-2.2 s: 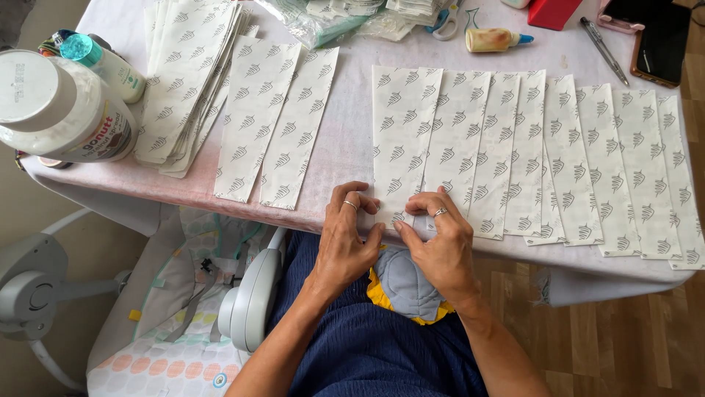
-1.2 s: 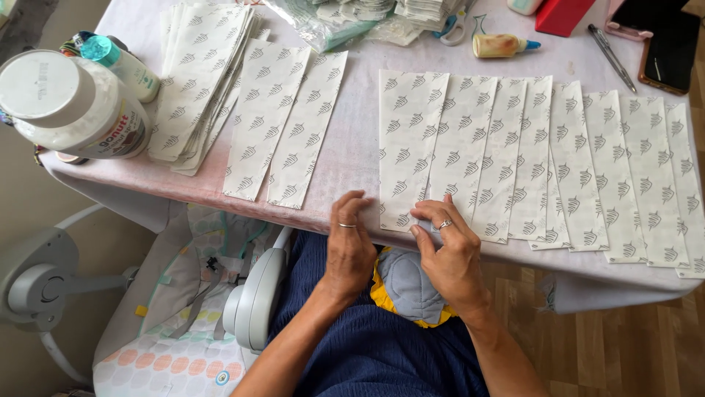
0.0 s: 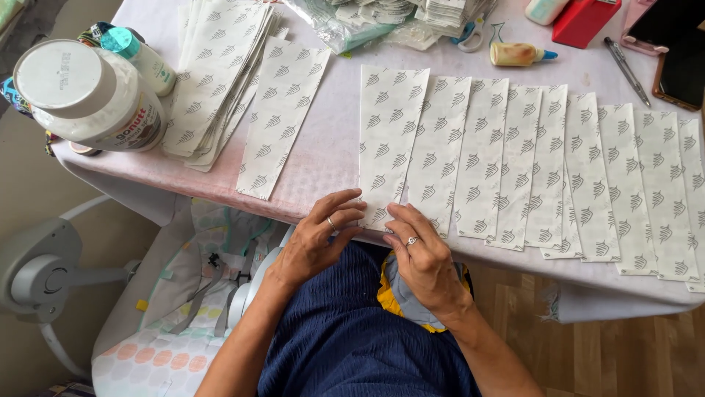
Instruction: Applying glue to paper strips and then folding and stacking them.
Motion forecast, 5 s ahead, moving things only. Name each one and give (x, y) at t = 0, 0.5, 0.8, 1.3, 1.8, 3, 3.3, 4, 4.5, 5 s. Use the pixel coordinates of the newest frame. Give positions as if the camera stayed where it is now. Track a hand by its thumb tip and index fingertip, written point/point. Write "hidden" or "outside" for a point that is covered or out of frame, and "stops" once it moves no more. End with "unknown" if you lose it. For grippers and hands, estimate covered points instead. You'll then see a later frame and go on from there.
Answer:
white leaf-print paper strip: (389, 147) (388, 145) (388, 143) (388, 144) (388, 144) (419, 152) stops
white leaf-print paper strip: (280, 118) (280, 118) (280, 118) (280, 118) (280, 118) (360, 142) (365, 144) stops
left hand: (364, 226)/(367, 217) (359, 221)/(358, 226) (362, 219)/(354, 219) (366, 215)/(357, 206) (356, 210)/(350, 205) (365, 236)/(355, 187) (336, 224)/(338, 215) (337, 213)/(330, 214) (327, 208)/(330, 200) (331, 206)/(323, 197)
right hand: (384, 235)/(387, 224) (385, 223)/(390, 227) (384, 220)/(394, 226) (388, 222)/(395, 216) (379, 221)/(391, 215) (367, 230)/(361, 211) (357, 228)/(358, 218) (359, 217)/(366, 221) (360, 219)/(362, 209) (355, 215)/(361, 207)

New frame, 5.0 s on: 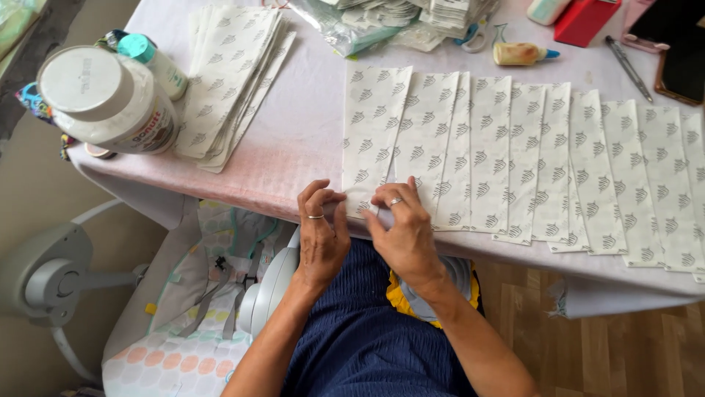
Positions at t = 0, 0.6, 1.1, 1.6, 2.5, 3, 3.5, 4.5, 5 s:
batch of folded paper strips: (582, 174) (582, 174) (582, 174) (582, 174) (582, 174) (582, 174) (582, 174) (462, 154) (453, 131)
left hand: (341, 203)/(334, 195) (434, 284)/(431, 272) (434, 296)/(431, 284) (425, 291)/(428, 285) (423, 303)/(414, 291) (410, 290)/(414, 293) (382, 174)/(360, 167) (501, 150)/(446, 131) (462, 106)/(434, 124)
right hand: (364, 212)/(371, 203) (443, 294)/(440, 282) (441, 295)/(454, 299) (449, 294)/(451, 290) (444, 308)/(460, 301) (478, 315)/(472, 311) outside (487, 160)/(514, 163) (504, 167)/(507, 104)

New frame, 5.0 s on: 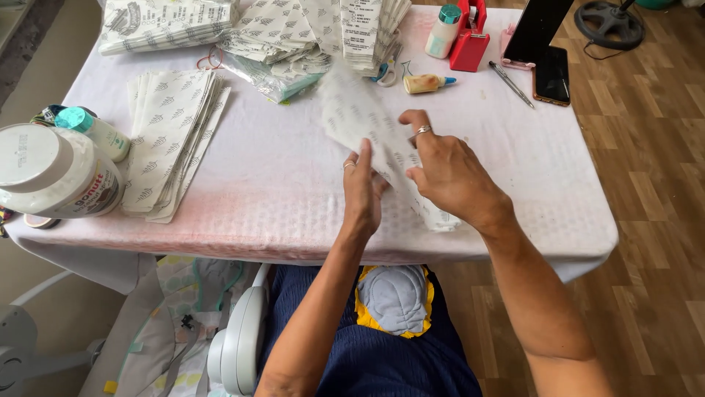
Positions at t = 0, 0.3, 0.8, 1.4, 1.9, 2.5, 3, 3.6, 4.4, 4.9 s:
batch of folded paper strips: (386, 152) (367, 158) (367, 163) (393, 193) (397, 191) (384, 198) (384, 201) (383, 203) (387, 232) (440, 340)
left hand: (369, 129)/(359, 147) (356, 155)/(347, 154) (358, 158)/(334, 152) (345, 202)/(306, 166) (365, 204)/(329, 157) (360, 199)/(329, 160) (362, 199)/(331, 163) (358, 200)/(335, 170) (350, 233)/(331, 192) (469, 344)/(420, 338)
right hand: (415, 173)/(404, 123) (420, 158)/(419, 161) (435, 194)/(478, 141) (463, 189)/(472, 178) (507, 187)/(507, 162) (483, 197)/(485, 191) (492, 185)/(494, 184) (463, 211)/(470, 189) (488, 230)/(494, 217) (455, 329)/(455, 320)

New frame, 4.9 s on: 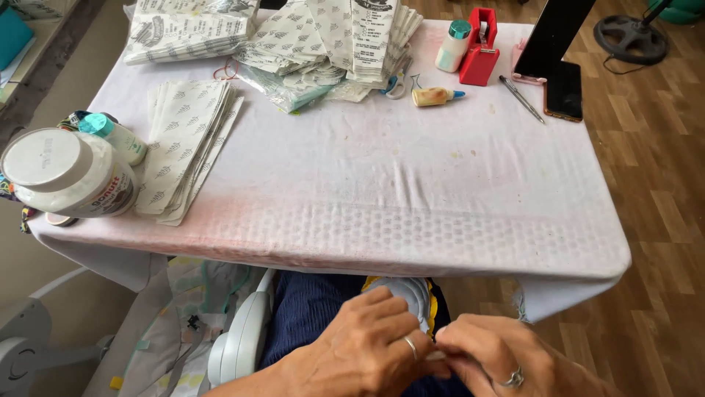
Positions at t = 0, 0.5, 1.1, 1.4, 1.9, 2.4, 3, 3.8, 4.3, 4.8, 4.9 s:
batch of folded paper strips: (436, 356) (431, 374) (392, 309) (432, 78) (366, 29) (351, 17) (379, 18) (387, 36) (392, 39) (393, 35) (389, 31)
pile of unfolded paper strips: (185, 147) (185, 147) (185, 147) (185, 147) (185, 147) (185, 147) (185, 147) (185, 147) (185, 147) (196, 126) (195, 130)
left hand: (455, 362)/(407, 353) (412, 386)/(406, 381) (389, 293)/(378, 291) (240, 153)/(237, 159) (209, 173)/(175, 151) (199, 169)/(183, 155) (202, 174)/(182, 154) (200, 169)/(183, 152) (200, 168)/(184, 153) (204, 173)/(192, 154) (215, 176)/(202, 155)
right hand: (446, 346)/(444, 337) (433, 378)/(428, 363) (399, 300)/(380, 276) outside (371, 76)/(366, 66) (346, 23)/(341, 29) (357, 33)/(357, 18) (377, 65)/(366, 31) (360, 50)/(363, 32) (358, 39)/(376, 29) (353, 31)/(372, 15)

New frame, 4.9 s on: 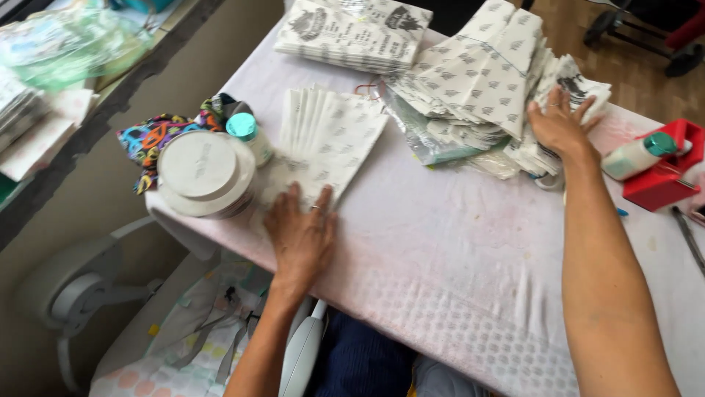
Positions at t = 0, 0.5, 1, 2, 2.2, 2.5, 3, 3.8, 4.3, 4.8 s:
batch of folded paper strips: (566, 108) (550, 148) stops
pile of unfolded paper strips: (323, 149) (333, 178) (348, 193) (334, 188) stops
white leaf-print paper strip: hidden hidden (408, 234) (532, 311) (530, 307) (526, 303) (524, 304) (686, 376) outside outside
white leaf-print paper strip: hidden hidden hidden (399, 223) (399, 223) (399, 223) (399, 223) (459, 251) (604, 342) (602, 348)
left hand: (333, 214)/(327, 186) (365, 228)/(361, 193) (379, 250)/(385, 224) (493, 392)/(495, 386) (494, 378)/(493, 382) (484, 375)/(488, 372) (476, 373)/(489, 372) (421, 338)/(452, 309) outside outside
right hand: (533, 101)/(558, 86) (514, 196)/(519, 174) (404, 342)/(399, 296) outside/(513, 395) (512, 392)/(513, 396) (506, 390)/(515, 391) (499, 388)/(509, 379) outside outside outside

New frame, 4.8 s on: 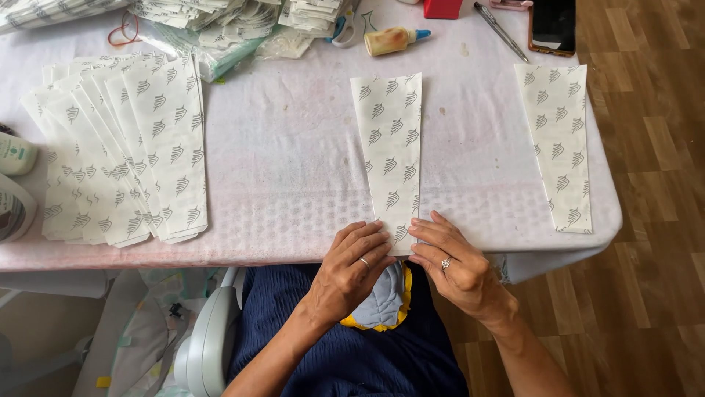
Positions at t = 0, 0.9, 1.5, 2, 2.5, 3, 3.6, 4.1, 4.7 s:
white leaf-print paper strip: (559, 147) (559, 147) (588, 148) (591, 149) (585, 147) stops
white leaf-print paper strip: (390, 162) (393, 156) (527, 147) (536, 149) stops
white leaf-print paper strip: hidden hidden hidden hidden hidden (223, 146) (380, 158) (375, 162) (379, 157)
left hand: (399, 256)/(393, 248) (387, 245)/(396, 223) (528, 237)/(539, 207) (540, 239)/(551, 206) (511, 226)/(533, 197) (241, 236)/(247, 184) (377, 256)/(371, 237) (385, 246)/(381, 246) (376, 244)/(381, 232)
right hand: (407, 254)/(410, 249) (425, 248)/(421, 237) (595, 224)/(602, 208) (599, 227)/(609, 210) (564, 230)/(564, 229) (551, 215)/(555, 205) (382, 262)/(386, 245) (393, 247)/(398, 248) (403, 240)/(404, 238)

